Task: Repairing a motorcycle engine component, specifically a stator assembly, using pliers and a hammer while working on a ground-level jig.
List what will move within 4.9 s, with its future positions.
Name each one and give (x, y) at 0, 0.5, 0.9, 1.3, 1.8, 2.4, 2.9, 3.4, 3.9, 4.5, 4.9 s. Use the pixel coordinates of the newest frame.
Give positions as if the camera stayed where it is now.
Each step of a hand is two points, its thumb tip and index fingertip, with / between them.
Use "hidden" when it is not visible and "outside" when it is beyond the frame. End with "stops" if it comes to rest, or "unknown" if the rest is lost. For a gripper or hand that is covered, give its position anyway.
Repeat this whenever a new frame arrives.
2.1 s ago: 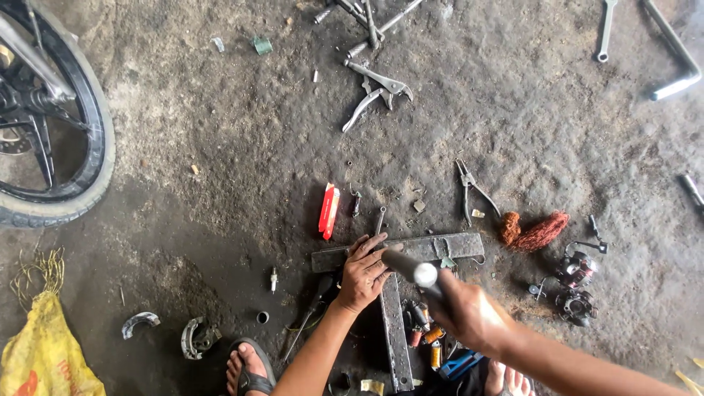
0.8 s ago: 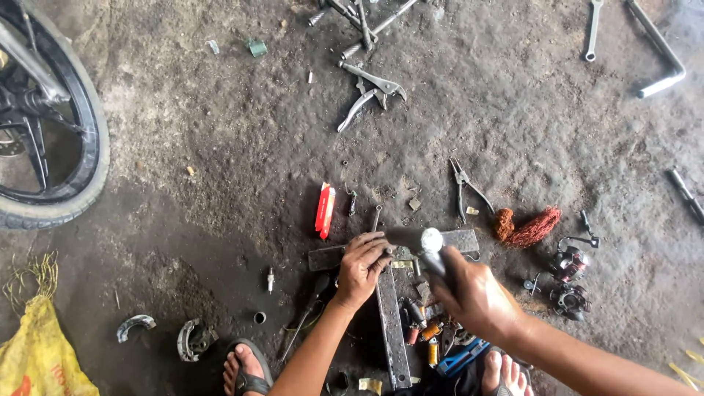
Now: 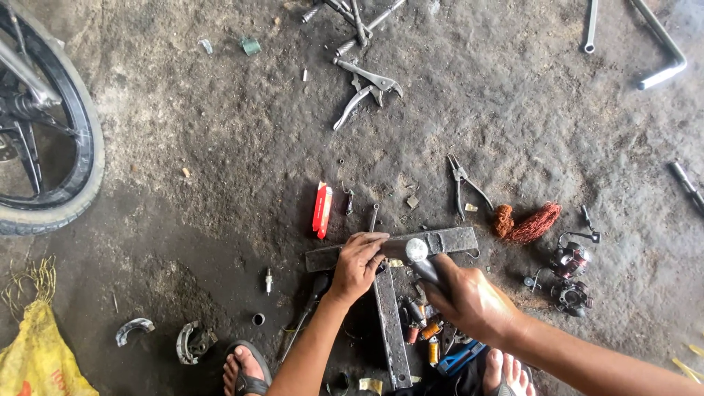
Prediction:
steel pipe-handled hammer: (424, 264) (411, 255) (404, 250) (404, 247) (409, 257) (428, 257) (427, 273) (432, 259) (430, 262) (410, 259) (416, 263)
left hand: (385, 251)/(386, 239) (387, 251)/(384, 241) (387, 250)/(387, 235) (389, 253)/(389, 240) (394, 258)/(392, 242) (392, 264)/(390, 254) (393, 265)/(393, 253) (382, 244)/(377, 239) (396, 254)/(388, 245) (391, 258)/(385, 248) (390, 258)/(384, 248)
right hand: (426, 289)/(435, 279) (414, 282)/(429, 274) (408, 271)/(422, 273) (412, 270)/(423, 271) (415, 279)/(427, 280) (429, 284)/(432, 269) (432, 295)/(436, 287) (438, 284)/(442, 275) (438, 284)/(443, 279) (414, 282)/(429, 274) (420, 283)/(431, 278)

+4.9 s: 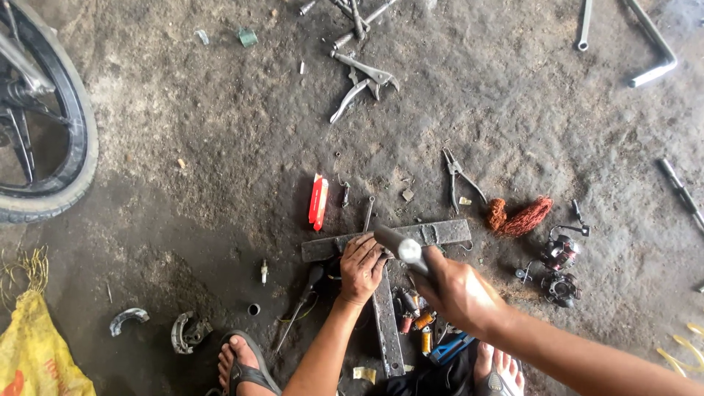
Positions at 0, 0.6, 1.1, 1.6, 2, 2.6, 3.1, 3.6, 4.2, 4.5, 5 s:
steel pipe-handled hammer: (412, 257) (407, 254) (411, 266) (420, 263) (412, 267) (461, 260) (441, 257) (414, 265) (417, 271) (416, 267) (411, 263)
right hand: (416, 277)/(427, 272) (418, 280)/(427, 270) (424, 289)/(428, 275) (419, 283)/(428, 276) (420, 293)/(428, 278) (457, 279)/(467, 272) (446, 280)/(453, 277) (417, 287)/(430, 278) (426, 291)/(432, 289) stops

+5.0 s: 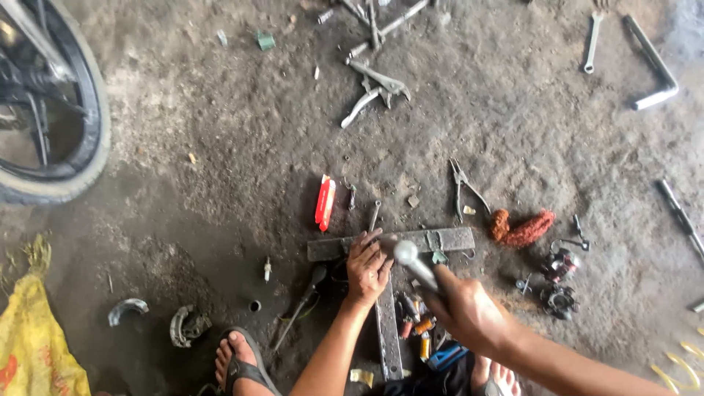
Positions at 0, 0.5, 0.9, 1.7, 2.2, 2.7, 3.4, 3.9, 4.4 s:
steel pipe-handled hammer: (417, 266) (421, 274) (415, 268) (437, 257) (411, 262) (408, 251) (416, 260) (429, 262) (501, 328)
left hand: (393, 259)/(389, 256) (392, 259)/(390, 253) (393, 259)/(388, 252) (391, 251)/(388, 244) (390, 252)/(383, 244) (389, 252)/(385, 242) (389, 253)/(383, 243) (391, 257)/(388, 245) (349, 241)/(362, 238)
right hand: (430, 299)/(439, 293) (429, 297)/(438, 291) (427, 297)/(434, 287) (437, 282)/(444, 281) (414, 283)/(430, 278) (413, 277)/(427, 275) (415, 284)/(425, 278) (432, 282)/(436, 285) (502, 332)/(512, 322)

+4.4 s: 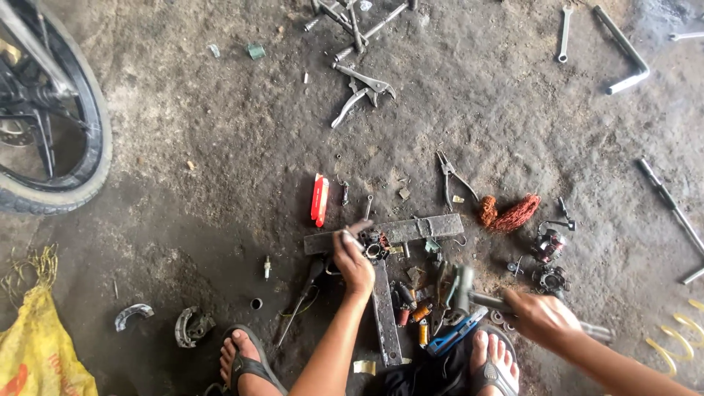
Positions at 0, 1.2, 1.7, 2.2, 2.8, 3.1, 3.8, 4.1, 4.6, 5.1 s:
steel pipe-handled hammer: (495, 304) (526, 293) stops
stator with copper windings: (374, 244) (373, 261) (364, 299) (350, 303) (350, 281) (349, 281) (336, 298) (337, 306) (339, 314) (344, 317)
left hand: (346, 233)/(358, 229) (389, 270)/(373, 256) (383, 311)/(357, 297) (366, 316)/(346, 303) (369, 292)/(348, 279) (342, 263)/(337, 283) (310, 256)/(326, 279) (312, 257)/(329, 283) (321, 264)/(338, 291) (346, 265)/(351, 294)
right hand: (501, 313)/(510, 303) (396, 260)/(379, 241) (390, 295)/(374, 275) (386, 299)/(370, 277) (369, 286)/(364, 270) (363, 289)/(355, 273) (363, 300)/(352, 280) (363, 309)/(352, 288) (365, 317)/(354, 297) (370, 326)/(363, 307)

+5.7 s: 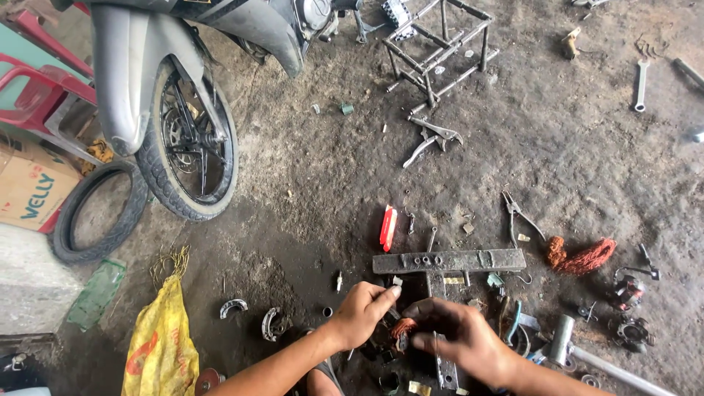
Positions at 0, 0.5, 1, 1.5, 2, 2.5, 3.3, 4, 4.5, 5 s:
stator with copper windings: (392, 334) (398, 337) (398, 336) (399, 340) (395, 343) (400, 336) (391, 338) (389, 320) (365, 325) (381, 312)
small clump of copper wire: hidden hidden hidden hidden hidden hidden (414, 330) (420, 309) (466, 290) (532, 283)
left hand: (397, 291)/(379, 317) (395, 294)/(384, 319) (383, 312)/(380, 319) (402, 307)/(388, 318) (402, 309)/(388, 322) (397, 310)/(384, 318) (390, 299)/(388, 320) (374, 280)/(379, 307) (358, 285)/(362, 304) (376, 275)/(374, 296)
right hand: (417, 346)/(405, 316) (426, 337)/(420, 317) (421, 321)/(414, 309) (413, 352)/(409, 336) (415, 336)/(413, 329) (418, 330)/(409, 322) (417, 345)/(406, 332) (418, 319)/(414, 312) (462, 295)/(459, 295) (539, 281)/(532, 272)

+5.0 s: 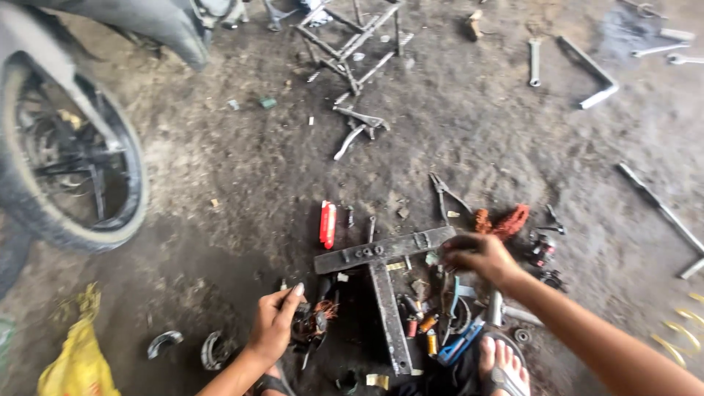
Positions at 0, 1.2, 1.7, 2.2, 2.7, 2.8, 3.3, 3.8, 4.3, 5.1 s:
steel pipe-handled hammer: (517, 314) (517, 314) (517, 314) (517, 314) (517, 314) (517, 314) (517, 314) (517, 314) (503, 311) (507, 318)
stator with copper windings: (311, 326) (367, 272) (369, 279) (370, 276) (367, 281) (359, 272) (353, 264) stops
small clump of copper wire: (445, 260) (459, 235) stops
black-handled screwdriver: hidden (309, 289) (309, 289) (309, 289) (309, 289) (309, 289) (309, 289) (309, 289) (309, 289) (297, 300)
left hand: (298, 290)/(300, 311) (358, 256)/(357, 266) (354, 273)/(365, 275) (354, 266)/(361, 274) (358, 274)/(354, 270) (349, 265)/(346, 258) (345, 255)/(345, 247) (353, 341)/(351, 330) outside (331, 330)/(323, 320)
right hand: (451, 256)/(445, 248) (385, 278)/(381, 270) (384, 270)/(377, 274) (384, 268)/(373, 258) (382, 282)/(380, 280) (373, 274)/(373, 272) (361, 273)/(363, 281) (401, 291)/(404, 296) (520, 316)/(524, 302) (529, 342)/(537, 330)

